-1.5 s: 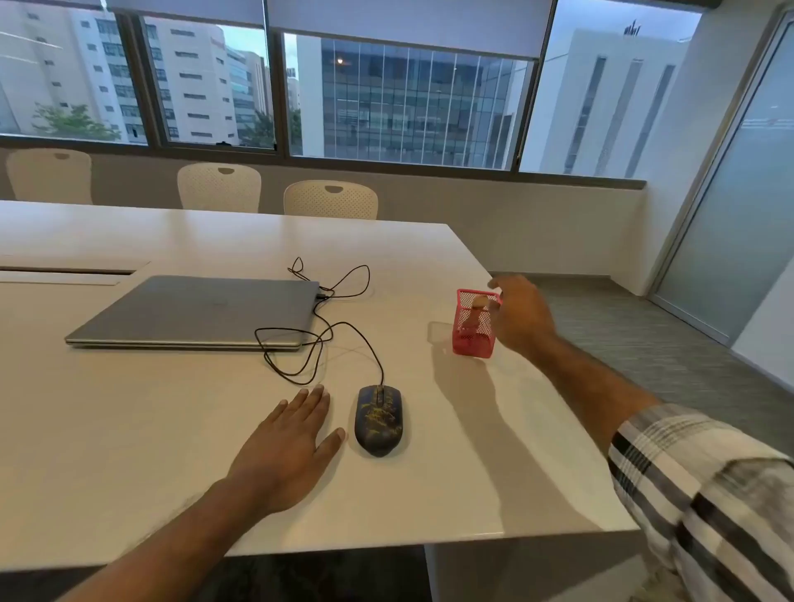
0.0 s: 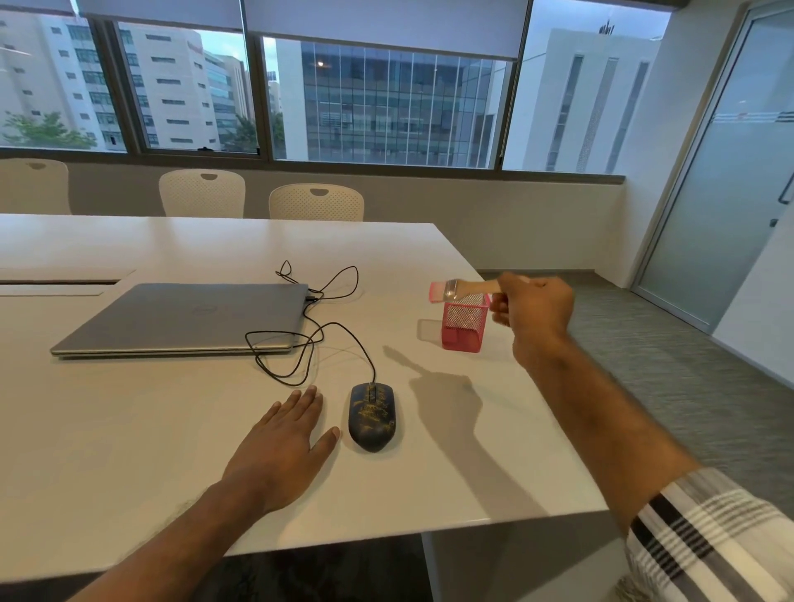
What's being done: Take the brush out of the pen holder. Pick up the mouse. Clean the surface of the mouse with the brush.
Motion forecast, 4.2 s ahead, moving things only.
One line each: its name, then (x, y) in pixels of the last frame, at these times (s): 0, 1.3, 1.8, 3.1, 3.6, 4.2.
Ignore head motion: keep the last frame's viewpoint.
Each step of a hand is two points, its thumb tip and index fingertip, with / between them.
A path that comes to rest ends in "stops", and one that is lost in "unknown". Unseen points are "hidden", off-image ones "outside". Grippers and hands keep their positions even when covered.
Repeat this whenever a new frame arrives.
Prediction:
wooden brush with pink bristles: (469, 289) (404, 357) (403, 366) (455, 572) outside outside
black wired mouse: (372, 416) (372, 415) (370, 425) outside outside outside
left hand: (334, 424)/(317, 383) (373, 458)/(356, 375) (374, 475)/(346, 381) outside/(369, 577) outside outside
right hand: (500, 282)/(508, 285) (415, 387)/(405, 391) (413, 400)/(403, 401) outside outside outside

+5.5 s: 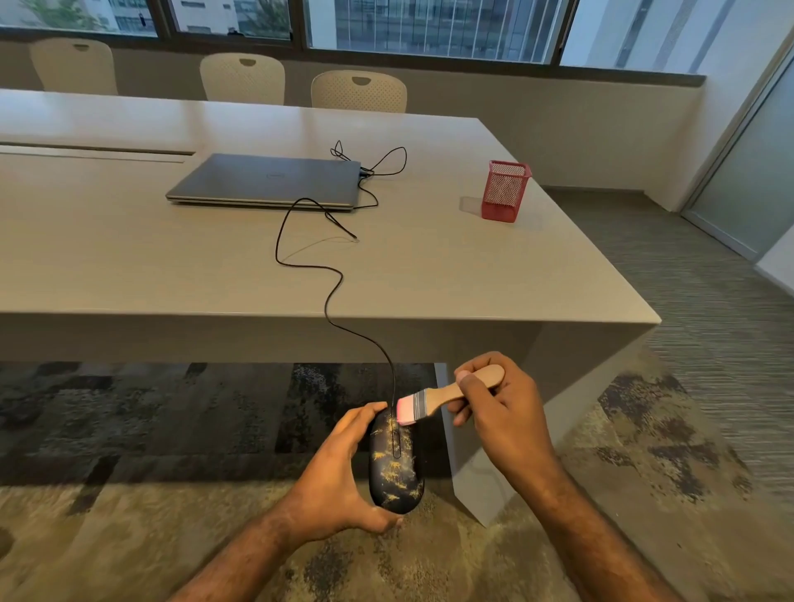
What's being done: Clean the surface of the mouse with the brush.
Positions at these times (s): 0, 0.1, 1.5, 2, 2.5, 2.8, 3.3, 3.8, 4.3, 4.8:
wooden brush with pink bristles: (444, 395) (449, 383) (450, 406) (463, 401) (458, 415) (462, 419) (459, 428) (476, 393) (477, 395) (462, 408)
right hand: (464, 371)/(458, 379) (465, 367)/(458, 373) (471, 385)/(463, 393) (484, 382)/(477, 388) (478, 392)/(471, 399) (481, 395)/(473, 402) (481, 403)/(473, 411) (505, 378)/(496, 380) (504, 380)/(494, 383) (485, 387)/(477, 391)

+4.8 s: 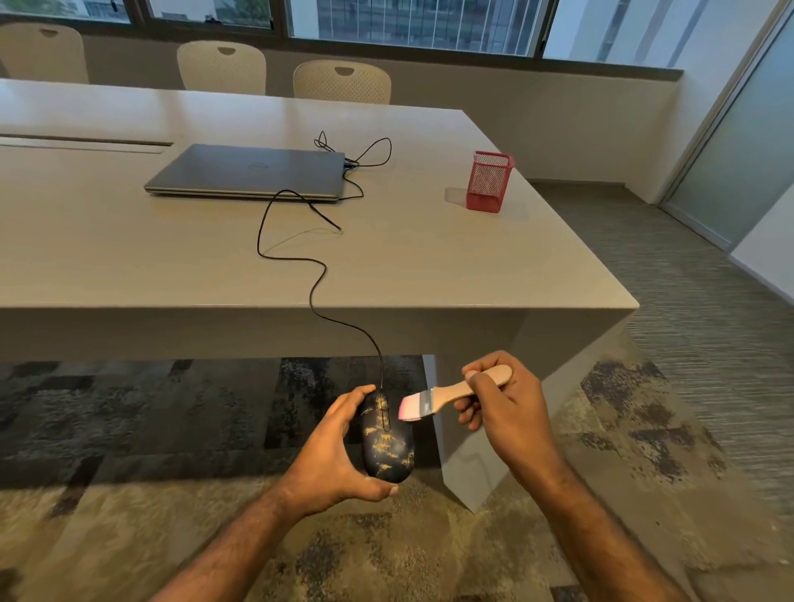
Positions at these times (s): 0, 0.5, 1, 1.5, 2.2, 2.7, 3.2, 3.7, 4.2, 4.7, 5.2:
wooden brush with pink bristles: (449, 393) (445, 398) (444, 412) (445, 407) (443, 415) (454, 368) (437, 416) (438, 414) (443, 418) (446, 432) (450, 421)
black wired mouse: (387, 436) (379, 431) (375, 426) (373, 420) (374, 421) (384, 436) (396, 446) (394, 443) (396, 421) (390, 433) (378, 431)
left hand: (396, 492)/(378, 386) (392, 486)/(372, 384) (390, 480)/(368, 381) (390, 471)/(366, 378) (390, 476)/(368, 380) (393, 494)/(379, 389) (396, 507)/(392, 393) (386, 502)/(388, 387) (400, 493)/(369, 409) (409, 474)/(372, 418) (388, 467)/(364, 415)
right hand: (471, 372)/(463, 376) (460, 380)/(453, 384) (457, 391)/(450, 395) (459, 387)/(452, 392) (456, 393)/(448, 394) (471, 360)/(458, 350) (427, 402)/(411, 411) (413, 401)/(402, 419) (428, 403)/(416, 408) (425, 414)/(412, 418) (451, 421)/(446, 417)

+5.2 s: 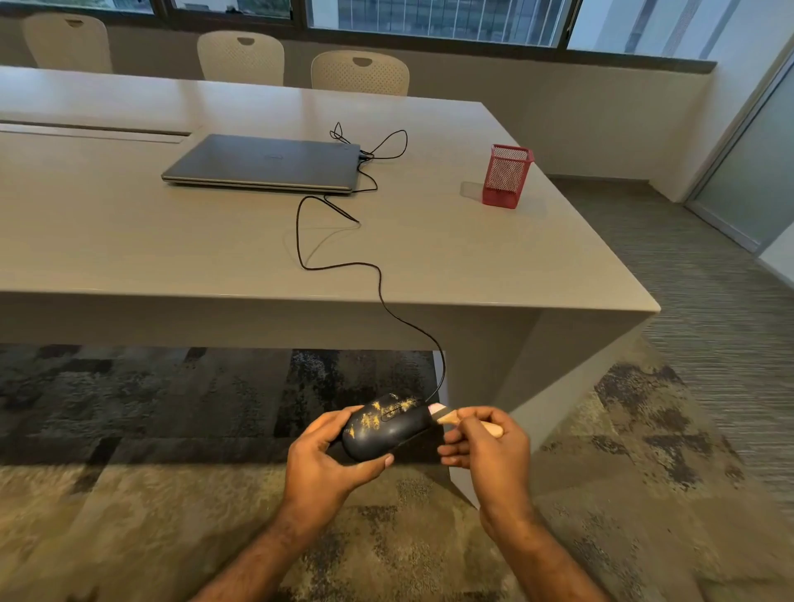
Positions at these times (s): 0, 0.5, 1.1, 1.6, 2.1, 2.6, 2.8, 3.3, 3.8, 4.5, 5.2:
wooden brush with pink bristles: (458, 420) (469, 386) (437, 376) (439, 375) (450, 369) (442, 379) (451, 368) (443, 369) (446, 359) (441, 360) (429, 372)
black wired mouse: (385, 427) (378, 438) (384, 443) (390, 442) (388, 437) stops
left hand: (393, 464)/(371, 410) (384, 476)/(364, 420) (387, 484)/(372, 423) (393, 483)/(375, 421) (393, 476)/(375, 416) (393, 472)/(375, 414) (391, 470)/(373, 412) (391, 468)/(374, 409) (392, 470)/(373, 410) stops
right hand: (460, 420)/(454, 416) (475, 379)/(467, 383) (437, 361)/(434, 376) (438, 359)/(437, 374) (456, 347)/(451, 369) (441, 361)/(440, 378) (452, 351)/(448, 365) (445, 349)/(442, 367) (451, 345)/(446, 359) (445, 344)/(442, 357) (430, 347)/(430, 363)

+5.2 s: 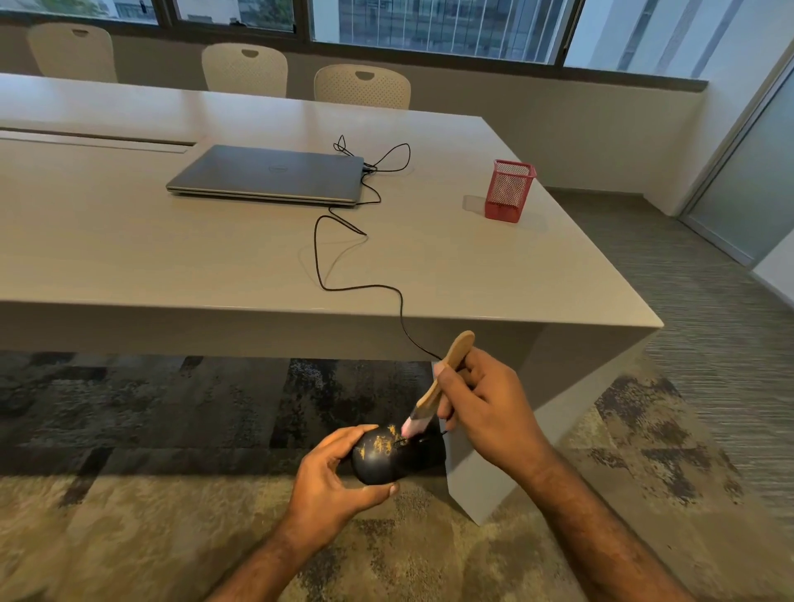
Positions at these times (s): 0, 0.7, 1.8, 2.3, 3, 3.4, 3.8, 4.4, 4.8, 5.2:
wooden brush with pink bristles: (437, 389) (434, 387) (435, 394) (415, 409) (394, 419) (388, 413) (389, 407) (413, 395) (388, 429) (398, 417)
black wired mouse: (395, 452) (396, 452) (401, 454) (402, 463) (399, 466) (397, 468) (395, 466) (397, 454) (391, 453) (389, 453)
left hand: (399, 492)/(385, 431) (401, 491)/(388, 431) (405, 492)/(392, 430) (402, 500)/(392, 440) (398, 502)/(392, 448) (399, 501)/(390, 463) (398, 499)/(392, 451) (402, 491)/(389, 438) (398, 486)/(386, 435) (397, 488)/(381, 433)
right hand: (437, 363)/(437, 379) (434, 367)/(433, 382) (437, 367)/(438, 380) (413, 380)/(419, 395) (391, 387)/(397, 387) (383, 380)/(393, 381) (385, 375)/(390, 367) (417, 370)/(419, 372) (387, 411)/(385, 406) (401, 402)/(396, 399)

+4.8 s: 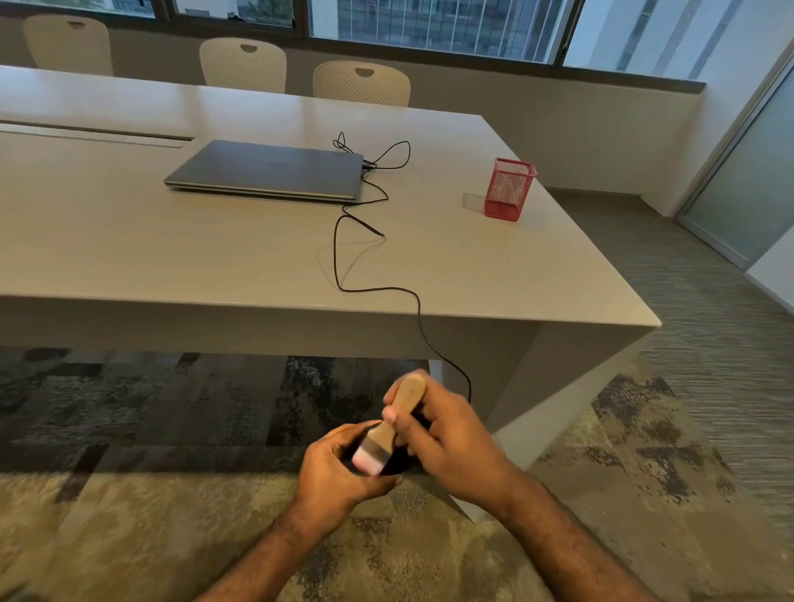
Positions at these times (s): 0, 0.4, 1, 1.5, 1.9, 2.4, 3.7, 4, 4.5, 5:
wooden brush with pink bristles: (388, 426) (398, 414) (409, 427) (427, 412) (446, 401) (453, 390) (424, 376) (412, 379) (412, 377) (416, 382)
black wired mouse: (391, 451) (388, 450) (386, 449) (381, 441) (380, 432) (382, 432) (389, 441) (391, 446) stops
left hand: (397, 483)/(385, 433) (396, 485)/(381, 430) (395, 486)/(383, 429) (388, 480)/(373, 427) (389, 470)/(372, 417) (390, 470)/(373, 414) (389, 483)/(376, 420) stops
right hand: (387, 408)/(386, 403) (401, 399)/(397, 396) (409, 408)/(405, 408) (430, 397)/(426, 396) (449, 390)/(447, 385) (455, 369)/(456, 371) (430, 348)/(429, 351) (417, 351)/(417, 353) (422, 343)/(418, 349) (423, 346)/(420, 351)

